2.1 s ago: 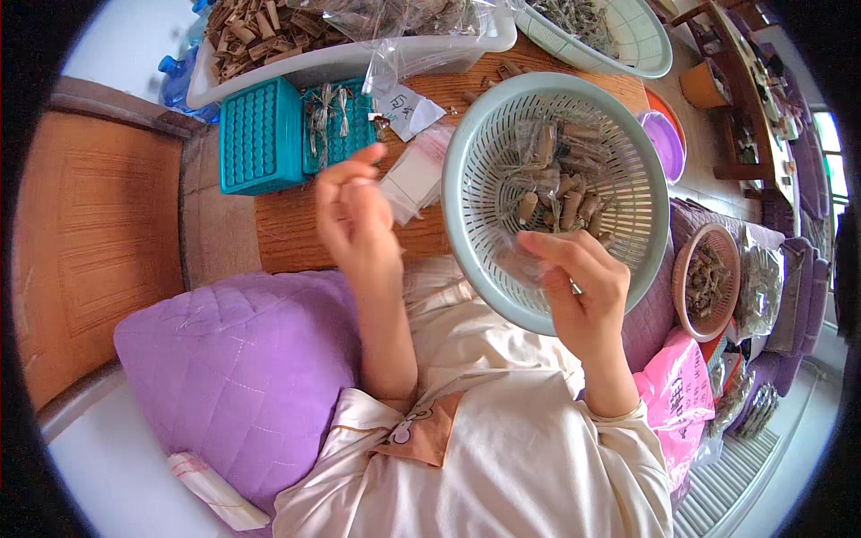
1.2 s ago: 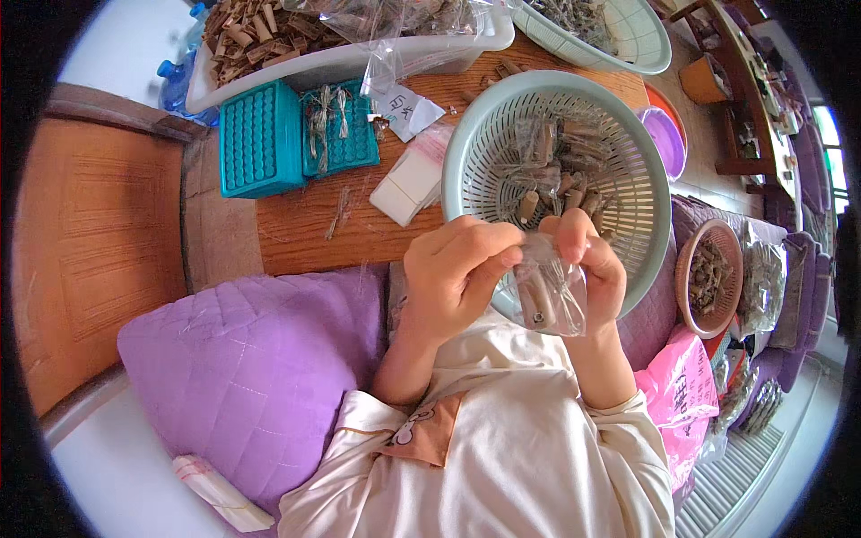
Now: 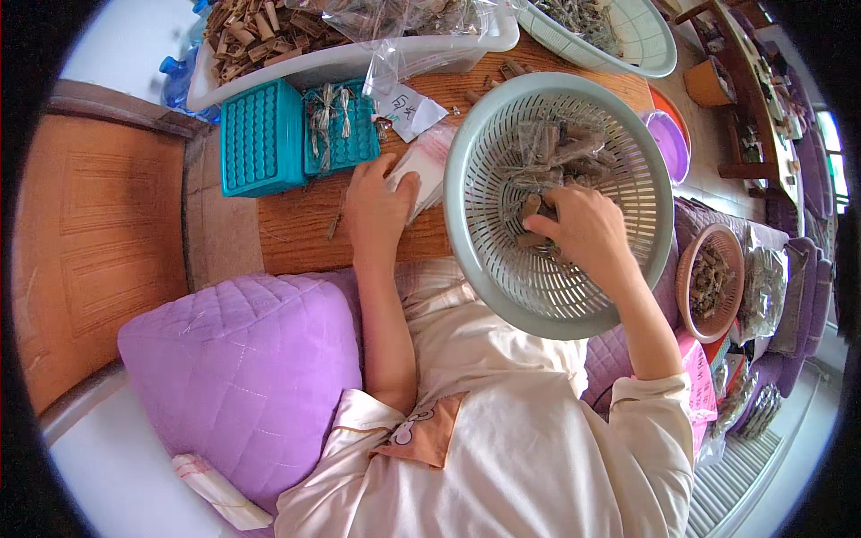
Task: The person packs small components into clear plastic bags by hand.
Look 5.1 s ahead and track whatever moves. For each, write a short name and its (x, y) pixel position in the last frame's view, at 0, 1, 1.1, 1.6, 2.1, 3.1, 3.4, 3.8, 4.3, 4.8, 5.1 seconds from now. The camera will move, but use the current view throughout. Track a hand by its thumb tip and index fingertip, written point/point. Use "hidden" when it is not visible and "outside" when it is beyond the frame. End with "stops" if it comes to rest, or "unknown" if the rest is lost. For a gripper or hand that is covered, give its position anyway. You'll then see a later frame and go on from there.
brown tube component with wires: (531, 207) (516, 187) (522, 181) (565, 159) (530, 170) (622, 216) (571, 216) (534, 232) (517, 257) (509, 258) (513, 279)
small clear plastic bag: hidden (432, 208) (486, 223) (509, 242) (486, 236) (500, 204) (508, 226) (523, 231) (511, 259) (518, 236) (519, 269)
left hand: (406, 174)/(391, 159) (427, 212)/(421, 172) (479, 251)/(476, 193) (510, 263)/(512, 241) (492, 255)/(503, 229) (494, 241)/(470, 207) (503, 257)/(482, 213) (518, 272)/(500, 216) (517, 277)/(520, 233) (526, 265)/(513, 219) (504, 251)/(495, 230)
right hand: (533, 221)/(557, 211) (527, 214)/(515, 209) (535, 220)/(521, 209) (569, 220)/(558, 182) (543, 223)/(526, 196) (638, 240)/(635, 200) (600, 234)/(603, 199) (569, 236)/(567, 207) (530, 256)/(526, 229) (532, 236)/(516, 213) (519, 264)/(517, 229)

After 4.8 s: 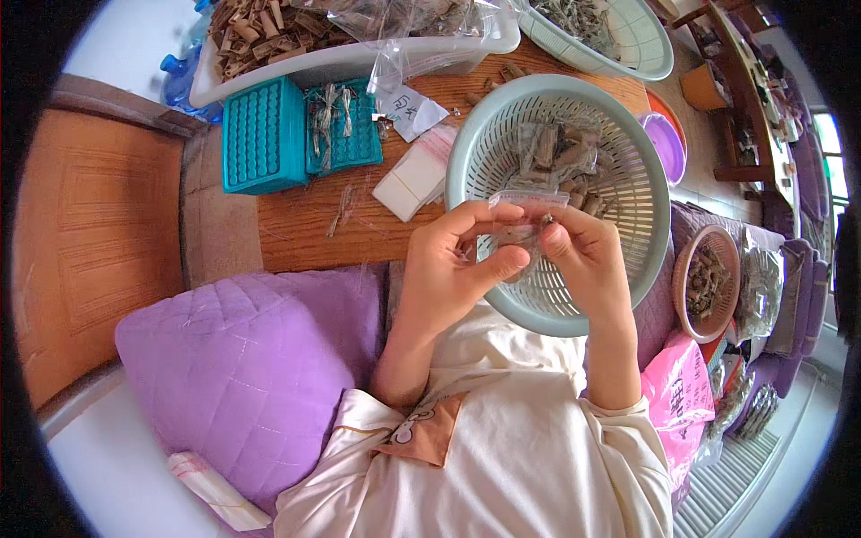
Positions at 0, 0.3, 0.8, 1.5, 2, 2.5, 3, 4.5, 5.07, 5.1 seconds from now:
brown tube component with wires: (514, 253) (518, 272) (517, 278) (516, 287) (556, 294) (572, 136) hidden hidden hidden hidden
small clear plastic bag: (522, 231) (523, 263) (506, 253) (530, 279) (559, 284) (576, 136) hidden hidden hidden hidden
brown tube component with wires: (527, 235) (527, 235) (527, 235) (527, 235) (527, 235) (527, 235) (524, 232) (522, 205) (650, 191) (645, 189)
small clear plastic bag: hidden hidden hidden hidden hidden hidden (402, 173) (525, 239) (505, 187) (506, 187)
left hand: (530, 259)/(517, 215) (510, 245)/(501, 222) (458, 216)/(459, 208) (493, 245)/(492, 246) (517, 243)/(512, 240) (409, 176)/(390, 164) (412, 180)/(397, 179) (504, 230)/(494, 222) (486, 225)/(469, 199) (487, 228)/(470, 200)
right hand: (537, 231)/(520, 209) (523, 258)/(521, 224) (522, 269)/(519, 246) (540, 253)/(522, 232) (566, 259)/(602, 271) (609, 189)/(617, 152) (537, 250)/(531, 238) (526, 233)/(527, 196) (634, 213)/(642, 184) (631, 214)/(639, 184)

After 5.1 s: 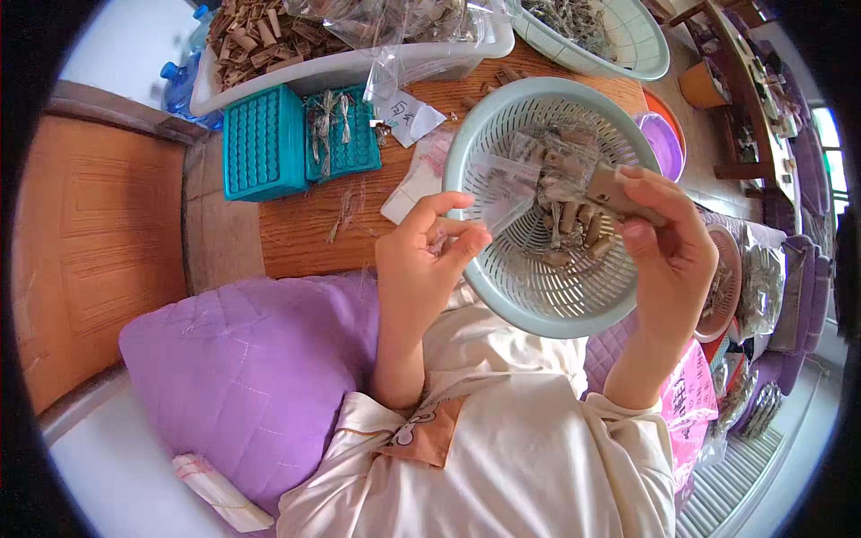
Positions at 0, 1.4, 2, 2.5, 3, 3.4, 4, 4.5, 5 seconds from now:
brown tube component with wires: (624, 195) (518, 237) (497, 245) (494, 257) (492, 268) (507, 287) (543, 271) (593, 144) (593, 144)
small clear plastic bag: (499, 192) (502, 249) (507, 219) (503, 242) (502, 269) (519, 282) (548, 271) (593, 142) (593, 142)
left hand: (482, 233)/(464, 206) (515, 269)/(508, 224) (497, 244)/(488, 203) (495, 254)/(496, 226) (369, 200)/(366, 191) (486, 252)/(483, 247) (500, 250)/(491, 244) (415, 189)/(400, 172) (404, 174)/(392, 176)
right hand: (623, 216)/(630, 186) (530, 249)/(523, 221) (522, 221)/(511, 189) (512, 244)/(500, 220) (517, 280)/(503, 252) (535, 272)/(511, 251) (549, 239)/(571, 263) (574, 253)/(573, 233) (538, 278)/(551, 264)

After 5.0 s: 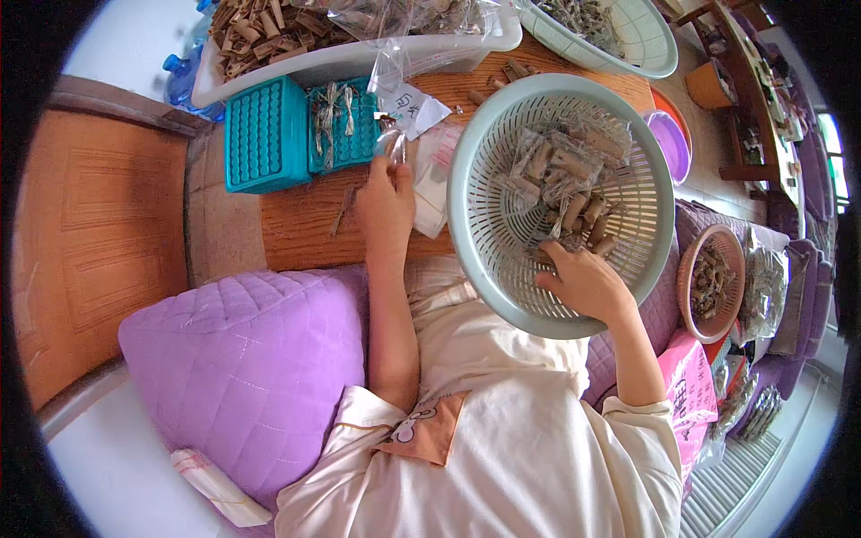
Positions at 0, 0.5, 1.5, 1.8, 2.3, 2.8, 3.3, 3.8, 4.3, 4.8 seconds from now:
brown tube component with wires: (566, 246) (600, 234) hidden hidden (619, 222) (580, 247) (549, 264) (526, 245) (536, 252) (530, 270)
small clear plastic bag: (393, 145) (376, 156) (577, 244) (587, 226) (550, 224) (560, 240) (538, 268) (538, 230) (545, 240) (538, 302)
left hand: (408, 167)/(396, 169) (409, 186)/(391, 158) (559, 257)/(554, 245) (565, 266)/(551, 225) (539, 261)/(521, 215) (554, 280)/(549, 231) (566, 280)/(563, 232) (551, 269)/(539, 212) (553, 273)/(528, 211) (534, 277)/(539, 248)
right hand: (542, 275)/(555, 261) (614, 264)/(605, 254) (600, 265)/(607, 222) (643, 217)/(646, 185) (669, 248)/(689, 204) (613, 262)/(614, 231) (574, 260)/(561, 232) (581, 245)/(588, 170) (577, 219)/(557, 213) (548, 285)/(548, 269)

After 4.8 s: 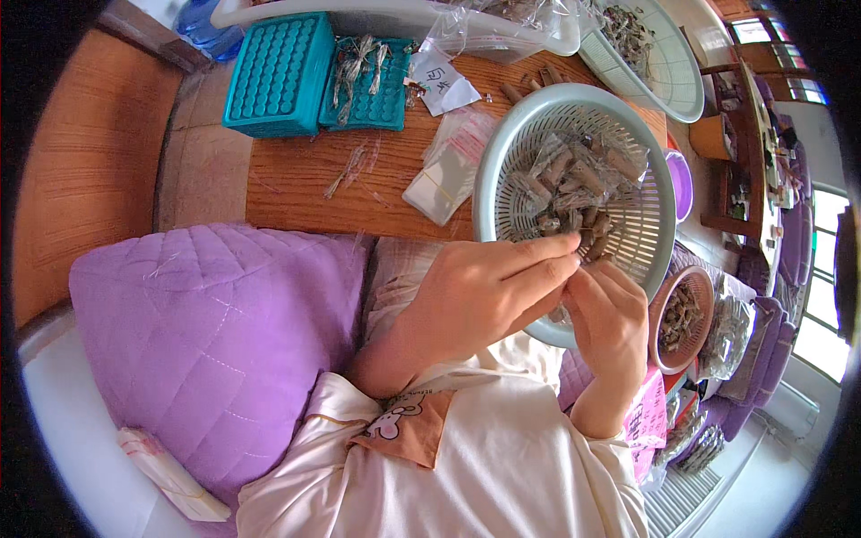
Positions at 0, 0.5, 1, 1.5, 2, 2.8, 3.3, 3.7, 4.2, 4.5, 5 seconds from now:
brown tube component with wires: (567, 277) (564, 299) (560, 319) (617, 181) (598, 137) stops
small clear plastic bag: (561, 309) (581, 291) (576, 316) (624, 182) (598, 137) stops
brown tube component with wires: hidden hidden hidden (556, 239) (553, 243) (609, 224) (556, 213) (673, 235) (617, 217) (578, 234) (564, 256)
small clear plastic bag: hidden hidden hidden hidden hidden (469, 153) (551, 238) (541, 219) (541, 226) (539, 238) (544, 245)
left hand: (555, 283)/(569, 256) (530, 241)/(533, 223) (569, 291)/(572, 275) (466, 165)/(468, 169) (440, 171)/(428, 150) (473, 209)/(487, 171) (515, 232)/(513, 207) (507, 215)/(504, 196) (523, 255)/(521, 205) (537, 268)/(532, 206) (545, 282)/(543, 238)
right hand: (562, 293)/(569, 278) (612, 302)/(596, 271) (637, 300)/(604, 305) (650, 215)/(652, 208) (543, 256)/(554, 242) (631, 234)/(603, 208) (578, 239)/(569, 206) (678, 257)/(684, 227) (636, 238)/(652, 214) (602, 246)/(608, 220) (587, 269)/(598, 241)

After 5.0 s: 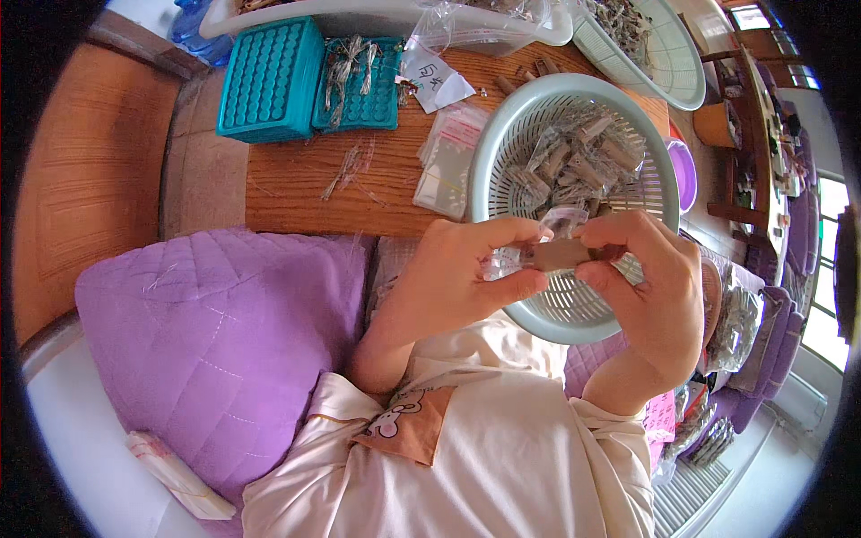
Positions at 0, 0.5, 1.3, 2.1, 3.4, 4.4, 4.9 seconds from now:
brown tube component with wires: (560, 253) (531, 268) hidden (549, 309) (558, 302) (570, 173) (570, 173)
small clear plastic bag: (541, 242) (539, 242) (509, 218) (541, 276) (564, 298) (568, 175) (568, 175)
brown tube component with wires: hidden hidden hidden hidden hidden (599, 254) (617, 224)
left hand: (543, 280)/(540, 234) (536, 258)/(538, 221) (525, 250)/(528, 231) (545, 277)/(551, 264) (535, 253)/(530, 245) (437, 165)/(420, 152) (423, 147)/(417, 146)
right hand: (584, 266)/(595, 237) (539, 279)/(549, 204) (534, 241)/(529, 204) (563, 273)/(561, 250) (611, 256)/(577, 233) (605, 275)/(602, 242) (622, 262)/(618, 235)

